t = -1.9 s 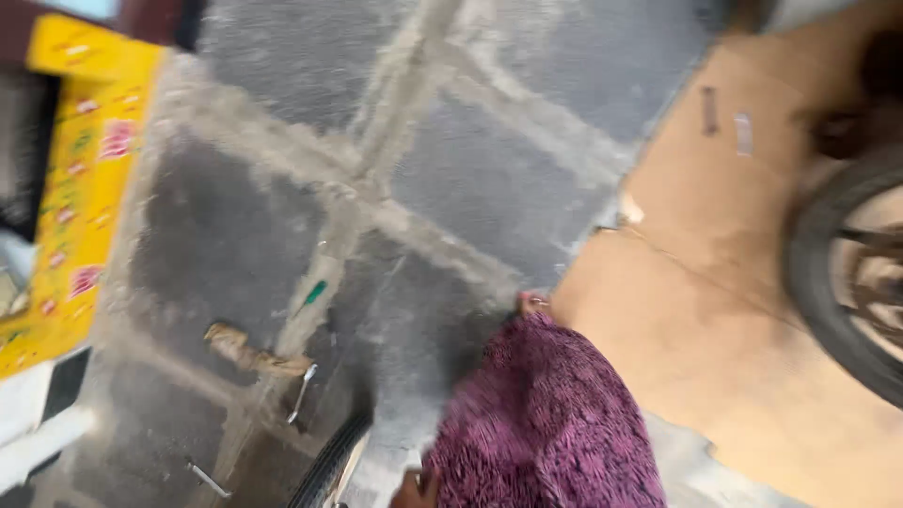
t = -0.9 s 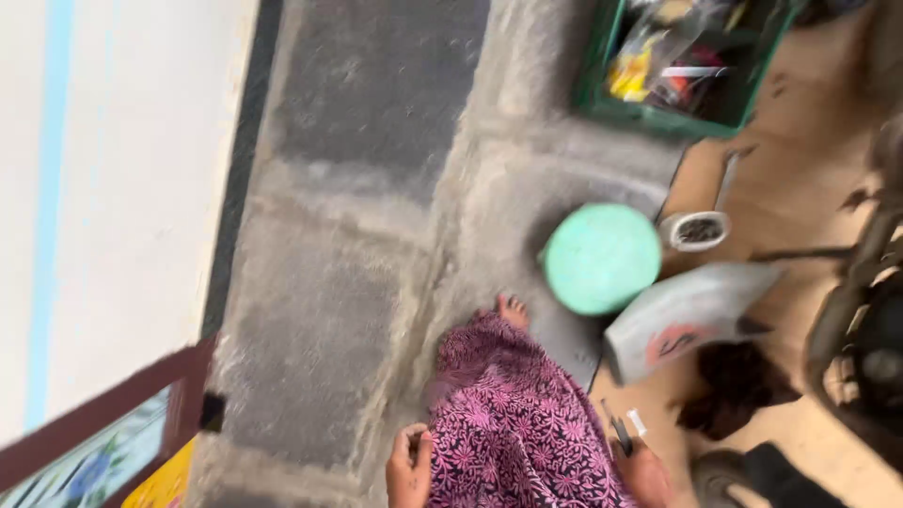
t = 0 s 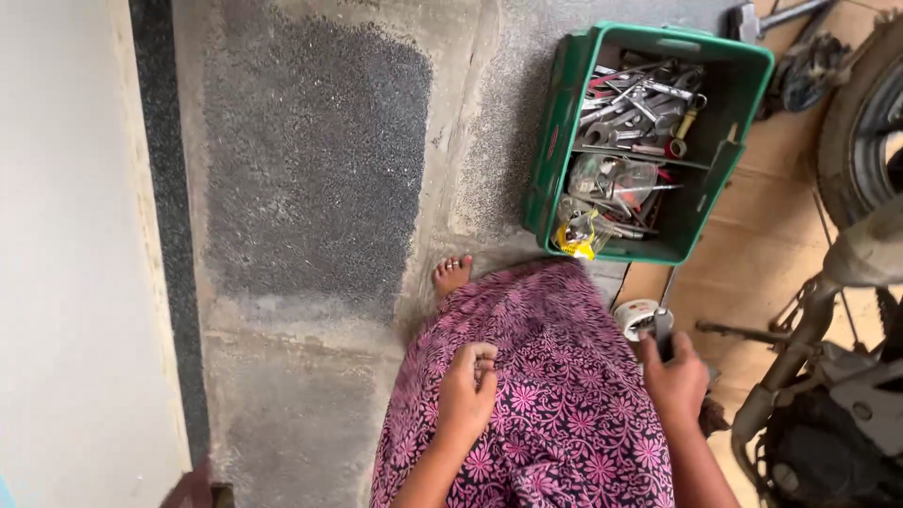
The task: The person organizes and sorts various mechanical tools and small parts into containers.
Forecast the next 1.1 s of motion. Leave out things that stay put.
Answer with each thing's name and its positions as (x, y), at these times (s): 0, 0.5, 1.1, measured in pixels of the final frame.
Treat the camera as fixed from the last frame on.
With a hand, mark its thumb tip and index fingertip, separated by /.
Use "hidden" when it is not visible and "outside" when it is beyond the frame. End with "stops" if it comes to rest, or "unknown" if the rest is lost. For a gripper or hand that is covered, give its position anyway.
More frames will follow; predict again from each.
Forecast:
metal hand tools (socket wrench and dark spanner): (663, 333) (662, 133) (632, 77)
left hand: (490, 368)/(491, 351) (566, 196)/(567, 185) (572, 166)/(577, 158)
right hand: (641, 335)/(666, 350) (658, 136)/(672, 124) (640, 99)/(632, 86)

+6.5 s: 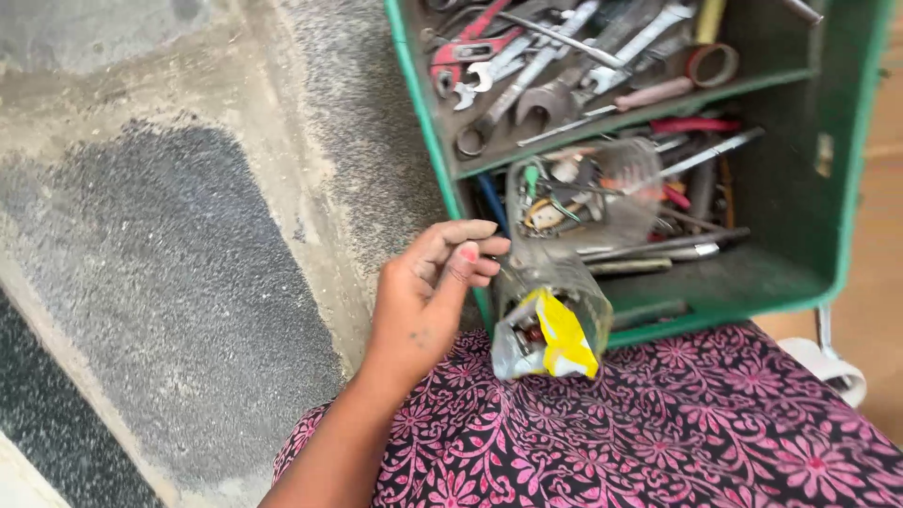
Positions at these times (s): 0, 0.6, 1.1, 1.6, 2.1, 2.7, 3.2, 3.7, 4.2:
metal hand tools (socket wrench and dark spanner): hidden hidden (791, 151) (678, 154) (654, 151) (665, 125) (681, 160) (490, 232) (344, 287)
clear ribbed plastic container: (553, 303) (553, 303) (553, 303) (553, 303) (548, 310) (546, 402) (355, 388) (344, 369) (354, 388)
clear plastic container with label: (581, 196) (581, 196) (581, 196) (581, 196) (576, 208) (578, 189) (581, 208) (482, 231) (385, 321)
yellow foil packet: (547, 337) (547, 337) (547, 337) (547, 337) (549, 335) (559, 466) (359, 422) (344, 388) (357, 406)
left hand: (474, 247)/(490, 228) (448, 253)/(480, 237) (519, 267)/(510, 264) (552, 308)/(494, 265) (532, 301)/(496, 302) (482, 450)/(458, 455) (303, 422)/(296, 432) (304, 393)/(314, 407) (309, 404)/(326, 419)

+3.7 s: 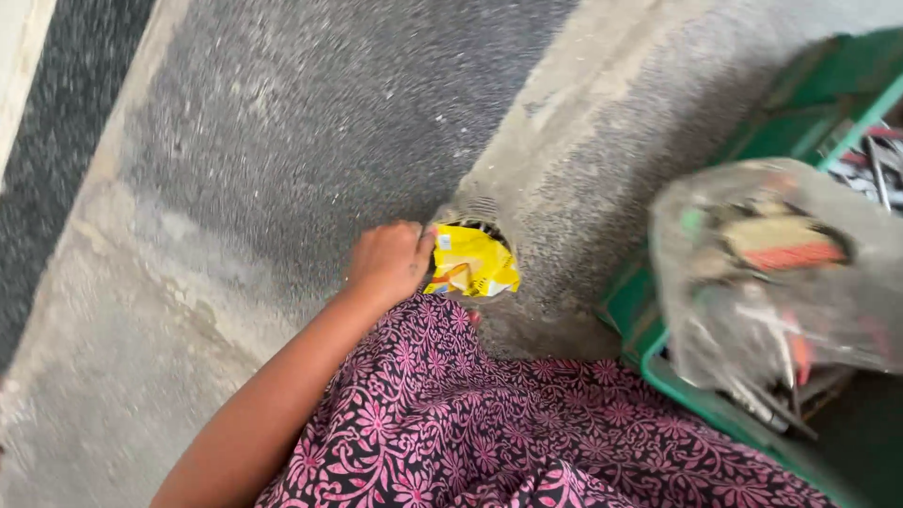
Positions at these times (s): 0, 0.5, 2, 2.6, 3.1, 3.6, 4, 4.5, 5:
metal hand tools (socket wrench and dark spanner): (749, 274) (595, 195) (682, 154) outside outside (817, 283) (530, 316) (522, 320) (501, 331)
clear ribbed plastic container: (473, 247) (457, 276) stops
clear plastic container with label: (776, 271) (577, 250) stops
yellow foil packet: (471, 262) (457, 285) (457, 285) (457, 285) (457, 285) (457, 285) (457, 285) (438, 297) (397, 373)
left hand: (435, 232)/(415, 249) (422, 243)/(402, 268) (406, 327)/(386, 291) (284, 326)/(268, 329) (322, 275)/(316, 265) (381, 311)/(380, 315) (392, 307)/(387, 283) (428, 336)/(403, 323) (398, 362)/(377, 363)
right hand: (813, 275)/(811, 251) (597, 213)/(602, 191) (644, 167)/(672, 161) outside outside (735, 310)/(734, 278) (476, 321)/(467, 294) (479, 341)/(492, 307) (463, 350)/(475, 321)

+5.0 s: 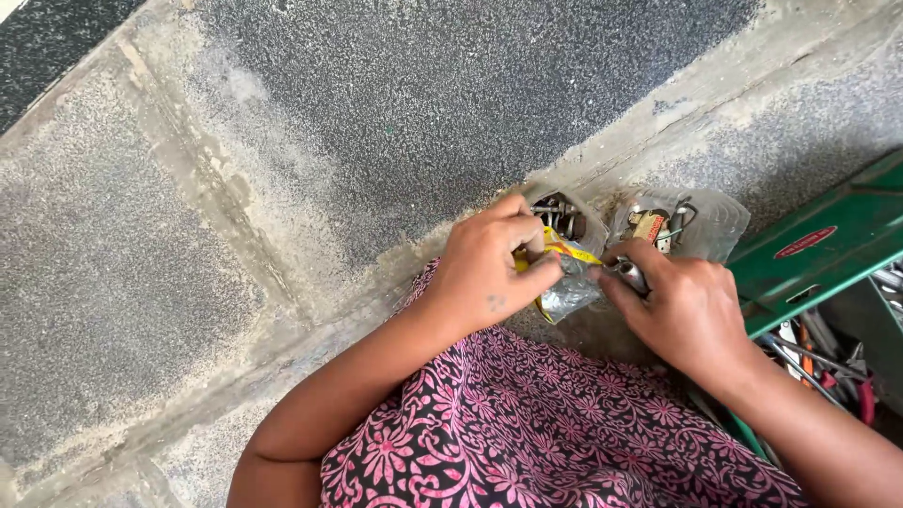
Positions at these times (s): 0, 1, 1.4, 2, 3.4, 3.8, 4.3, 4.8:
metal hand tools (socket wrench and dark spanner): (632, 275) (667, 235) (574, 324) hidden (594, 300) stops
clear ribbed plastic container: (562, 226) (562, 226) (562, 226) (562, 226) (510, 241) (499, 232) (477, 209) (463, 203)
yellow foil packet: (562, 272) (440, 220) (437, 205) (388, 175) stops
bunch of small metal parts and washers: (559, 217) (559, 217) (559, 217) (559, 217) (499, 254) (494, 235) (478, 214) (469, 207)
left hand: (554, 266)/(527, 263) (443, 245)/(425, 240) (440, 221)/(424, 214) (450, 192)/(494, 204) (451, 247)/(481, 252) (460, 235)/(461, 225) (442, 213)/(437, 200) (423, 210)/(423, 198)
right hand: (598, 280)/(617, 257) (630, 238)/(653, 221) (563, 327)/(575, 313) (566, 322)/(557, 303) (553, 247)/(547, 247) (542, 238)/(534, 235) (523, 217)/(517, 214) (509, 210)/(513, 197)

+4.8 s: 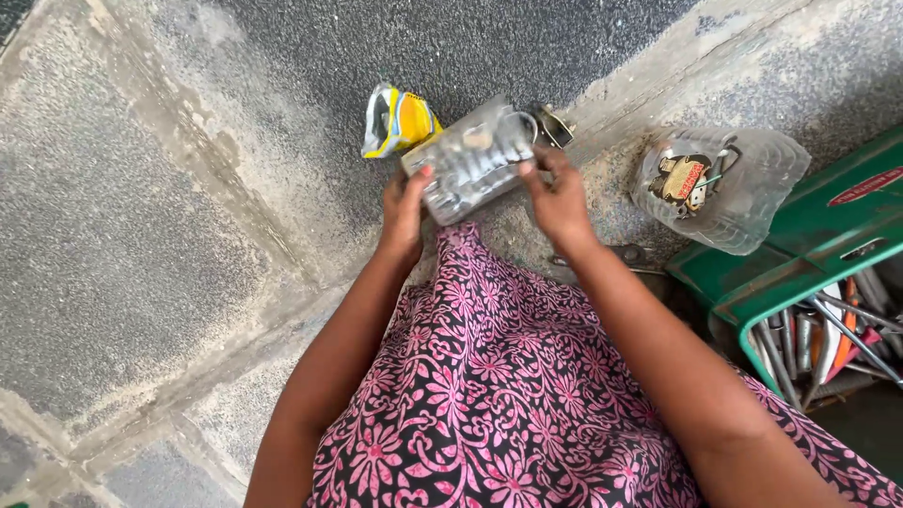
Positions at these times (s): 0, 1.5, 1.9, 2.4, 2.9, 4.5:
clear ribbed plastic container: (470, 161) (481, 141) (445, 170) (452, 159) (436, 177) (453, 219)
bunch of small metal parts and washers: (477, 165) (512, 139) (534, 122) (540, 114) stops
left hand: (426, 171)/(426, 156) (457, 138)/(412, 131) (399, 183)/(400, 172) (417, 167)/(382, 149) (392, 188)/(384, 173) (393, 199)/(418, 181)
right hand: (522, 167)/(527, 151) (578, 255)/(581, 236) (551, 243)/(550, 227) (517, 231)/(514, 222) (531, 226)/(527, 215) (489, 246)/(462, 232)

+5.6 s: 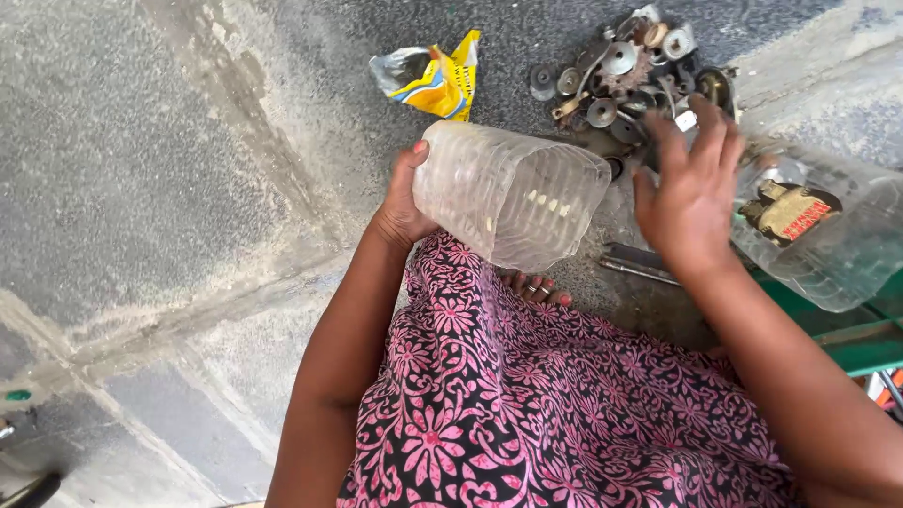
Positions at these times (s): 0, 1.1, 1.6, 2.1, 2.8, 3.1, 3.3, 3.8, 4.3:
clear ribbed plastic container: (508, 193) (470, 175) (478, 175) (482, 194) (413, 164) (417, 165) (477, 195) (527, 183) (537, 197)
left hand: (420, 141)/(465, 136) (372, 141)/(423, 129) (381, 138)/(429, 128) (381, 154)/(429, 143) (313, 176)/(367, 140) (320, 170)/(370, 136) (372, 167)/(423, 149) (444, 161)/(475, 151) (526, 229)/(495, 132)
right hand: (637, 178)/(647, 136) (509, 254)/(501, 241) (553, 224)/(538, 211) (552, 183)/(527, 176) (533, 269)/(524, 261) (543, 249)/(532, 245) (597, 184)/(606, 186) (586, 198)/(606, 140) (585, 211)/(599, 159)

